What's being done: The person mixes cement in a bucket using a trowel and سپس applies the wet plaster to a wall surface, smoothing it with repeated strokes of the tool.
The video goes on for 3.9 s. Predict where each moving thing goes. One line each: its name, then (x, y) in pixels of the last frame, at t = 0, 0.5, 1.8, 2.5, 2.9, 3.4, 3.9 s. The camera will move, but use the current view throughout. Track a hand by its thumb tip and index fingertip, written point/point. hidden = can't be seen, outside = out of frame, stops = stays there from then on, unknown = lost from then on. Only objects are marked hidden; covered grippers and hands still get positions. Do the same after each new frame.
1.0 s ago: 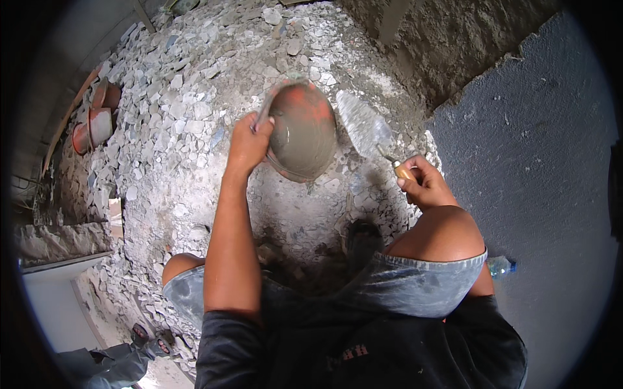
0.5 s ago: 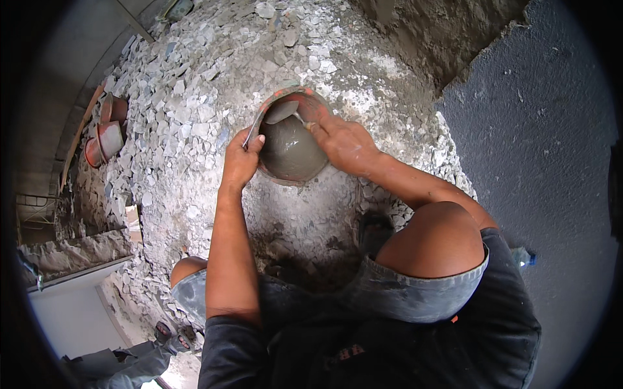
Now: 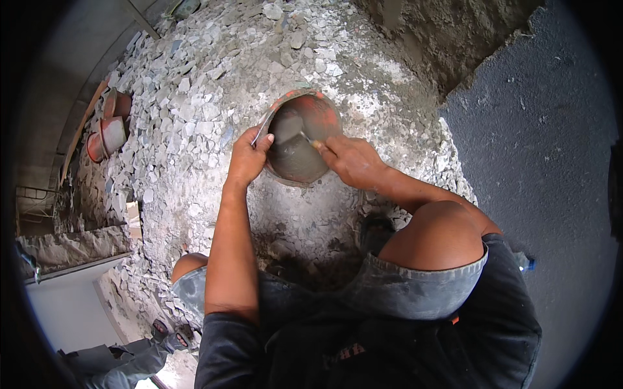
orange cement-coated bucket: (300, 138) (302, 136) (313, 135) (298, 90) (306, 89) (293, 77) (225, 102)
metal trowel with wooden handle: (291, 127) (310, 147) (313, 153) (329, 85) (327, 115) (314, 119) (402, 57)
left hand: (271, 136)/(268, 132) (275, 133)/(270, 127) (284, 137)/(278, 125) (260, 109)/(255, 98) (269, 104)/(261, 89) (236, 102)/(236, 102) (167, 133)/(173, 134)
right hand: (335, 158)/(327, 150) (351, 163)/(339, 155) (358, 172)/(348, 170) (390, 136)/(383, 112) (375, 147)/(364, 126) (368, 159)/(356, 134) (447, 139)/(445, 108)

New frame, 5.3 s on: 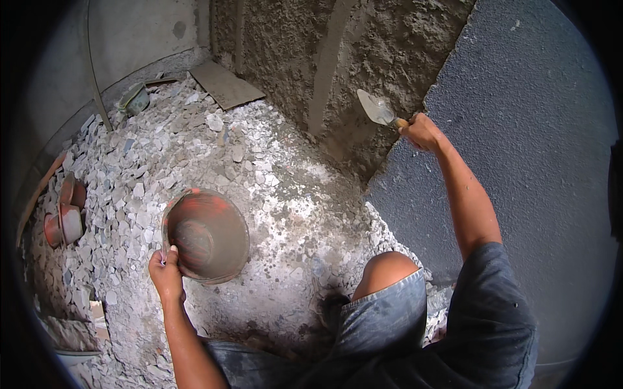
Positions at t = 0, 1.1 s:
metal trowel with wooden handle: (380, 110) (393, 98)
left hand: (173, 249)/(174, 251) (166, 257)/(169, 265)
right hand: (401, 129)/(413, 139) (418, 139)/(418, 141)

